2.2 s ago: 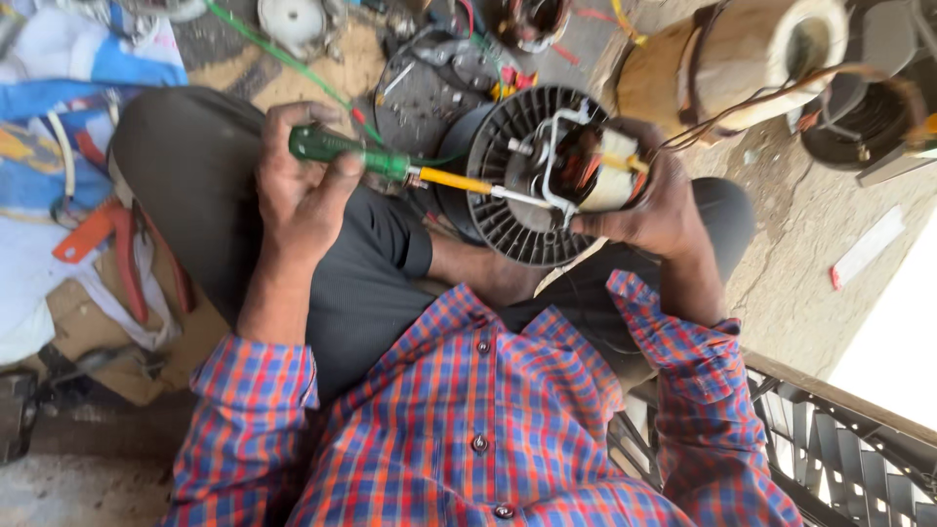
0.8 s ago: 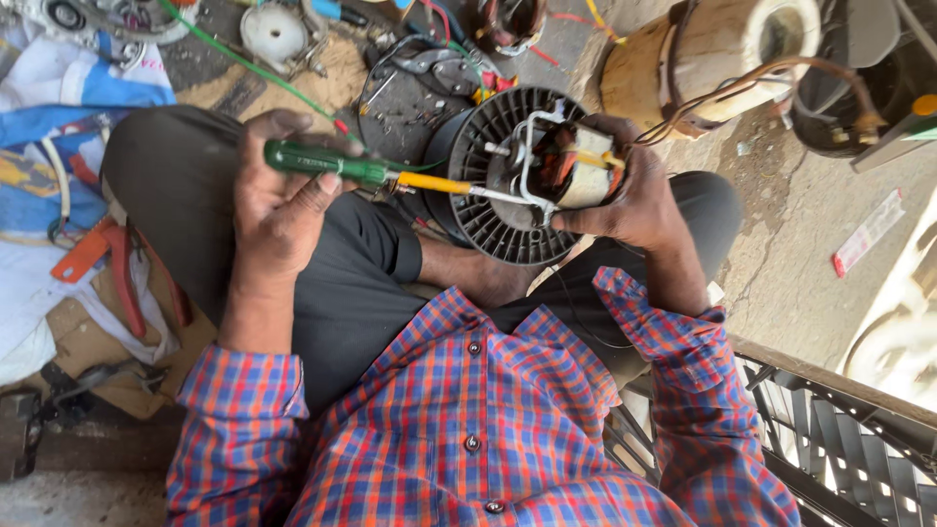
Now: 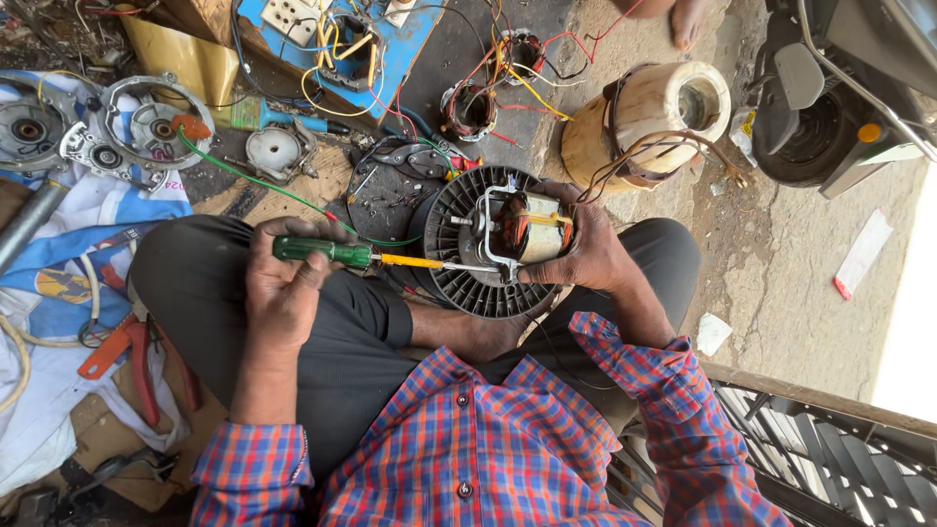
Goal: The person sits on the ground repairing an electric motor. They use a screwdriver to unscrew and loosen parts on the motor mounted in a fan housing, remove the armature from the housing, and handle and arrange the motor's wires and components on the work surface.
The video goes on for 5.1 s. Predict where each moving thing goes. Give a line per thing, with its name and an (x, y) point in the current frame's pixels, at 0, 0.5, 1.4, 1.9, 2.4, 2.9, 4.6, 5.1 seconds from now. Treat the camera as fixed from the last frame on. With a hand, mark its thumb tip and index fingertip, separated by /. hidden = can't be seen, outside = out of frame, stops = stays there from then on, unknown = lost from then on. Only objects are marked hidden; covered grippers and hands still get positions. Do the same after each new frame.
green-handled screwdriver: (376, 258) (314, 253) (360, 231) (380, 241) (381, 238) (381, 237) hidden hidden
electric motor with wires: (527, 228) (529, 230) (525, 239) (528, 254) stops
left hand: (325, 253)/(305, 231) (259, 272)/(233, 258) (316, 246)/(291, 238) (338, 255)/(313, 237) stops
right hand: (524, 281)/(531, 193) (529, 283)/(536, 189) (535, 289)/(521, 197) (521, 284)/(527, 207) (531, 286)/(532, 211) stops

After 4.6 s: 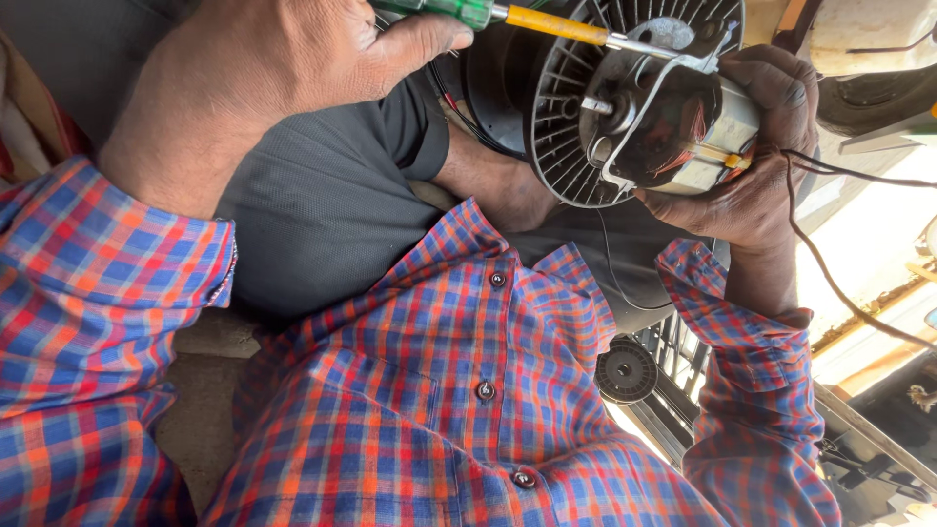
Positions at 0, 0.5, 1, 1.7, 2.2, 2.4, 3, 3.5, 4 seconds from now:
right hand: (636, 170)/(730, 77) (636, 161)/(728, 77) (633, 161)/(728, 80) (643, 177)/(738, 60) (642, 179)/(738, 60) (640, 185)/(739, 66) (638, 181)/(734, 63) (639, 175)/(735, 60) (633, 170)/(736, 49)

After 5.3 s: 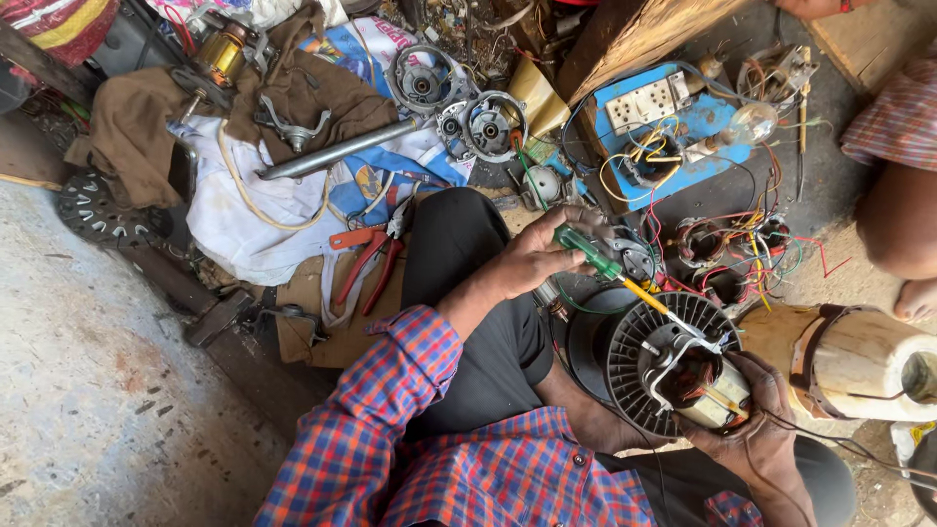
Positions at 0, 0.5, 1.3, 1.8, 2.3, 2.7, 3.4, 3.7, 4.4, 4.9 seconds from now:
green-handled screwdriver: (622, 278) (621, 277) (620, 275) (618, 276) (613, 277) (617, 276) (622, 273) (618, 274) (607, 285) (608, 292)
left hand: (594, 250)/(597, 229) (592, 253)/(590, 234) (596, 259)/(589, 231) (592, 255)/(590, 229) (592, 247)/(591, 222) (594, 252)/(591, 230) (604, 243)/(595, 225) (600, 244)/(595, 227) (577, 256)/(570, 239) (577, 256)/(571, 240)
right hand: (678, 415)/(734, 357) (677, 415)/(733, 356) (677, 417)/(733, 357) (679, 418)/(734, 358) (677, 417)/(734, 359) (678, 417)/(733, 358) (680, 417)/(736, 357) (681, 419)/(737, 359) (681, 440)/(737, 372) (678, 436)/(735, 372)

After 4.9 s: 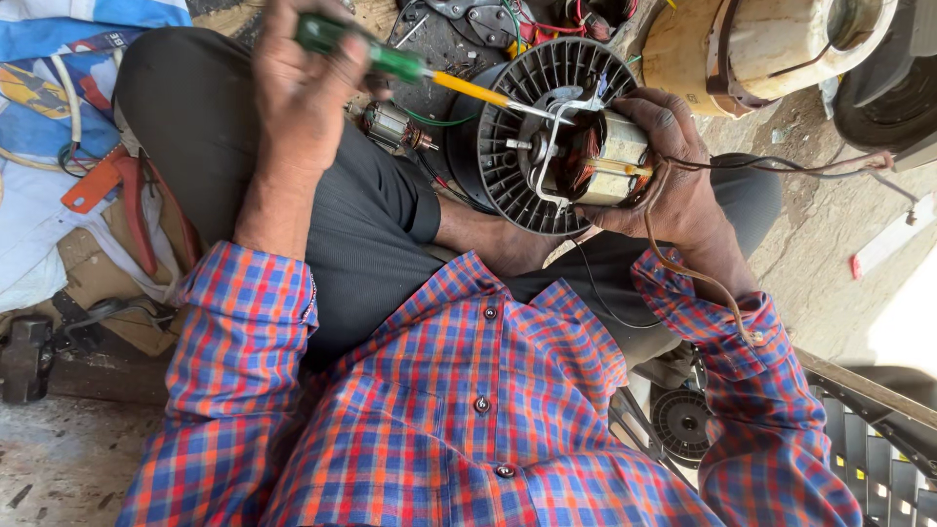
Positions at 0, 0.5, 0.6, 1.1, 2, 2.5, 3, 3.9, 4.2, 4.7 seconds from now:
green-handled screwdriver: (429, 73) (299, 115) (281, 99) (313, 63) (408, 150) (427, 130) (420, 131) (408, 134) (406, 134) (390, 130)
electric motor with wires: (597, 158) (596, 162) (595, 162) (591, 162) (622, 126) (629, 124) (627, 126) (609, 137) (613, 136) (622, 135)
left hand: (357, 39)/(338, 16) (228, 125)/(174, 107) (217, 109)/(160, 92) (287, 102)/(248, 92) (341, 147)/(319, 124) (357, 123)/(360, 108) unknown
right hand: (582, 209)/(622, 103) (578, 208)/(624, 106) (581, 218)/(623, 106) (579, 214)/(621, 107) (602, 191)/(630, 88) (610, 191)/(641, 86) (608, 195)/(639, 89) (596, 199)/(631, 104) (600, 202)/(632, 97) (600, 203)/(636, 95)

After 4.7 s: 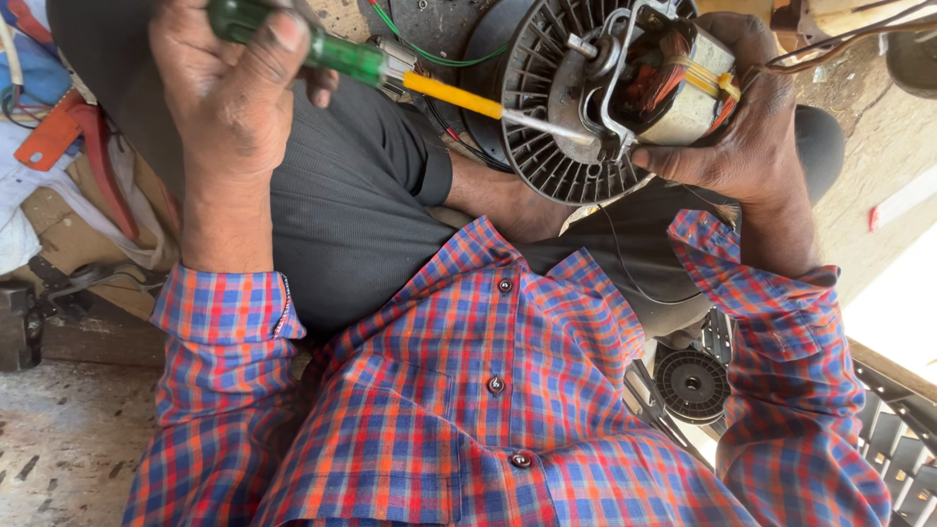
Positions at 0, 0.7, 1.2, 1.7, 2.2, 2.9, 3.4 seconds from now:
green-handled screwdriver: (397, 75) (438, 60) (443, 57) (445, 61) (439, 68) (434, 69) (439, 76)
left hand: (298, 24)/(288, 8) (351, 14)/(350, 20) (358, 7)/(369, 19) (372, 38)/outside (369, 47)/outside (367, 41)/outside (362, 51)/outside

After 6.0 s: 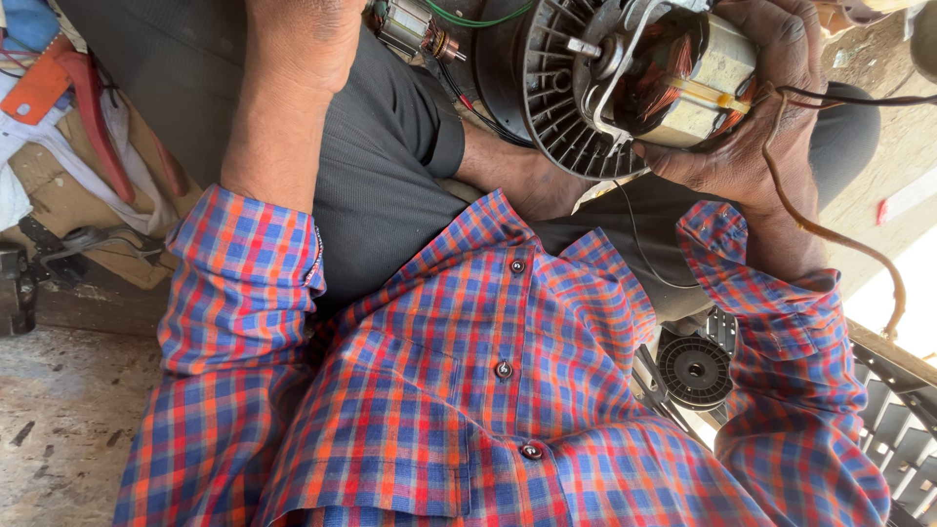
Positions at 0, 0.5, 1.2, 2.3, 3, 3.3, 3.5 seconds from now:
electric motor with wires: (679, 79) (679, 80) (672, 76) (669, 76) (657, 83) (652, 83) (646, 82)
right hand: (637, 135)/(722, 18) (638, 137)/(722, 21) (638, 138)/(723, 20) (632, 137)/(719, 13) (635, 153)/(705, 14) (628, 144)/(703, 4) (624, 156)/(702, 5)

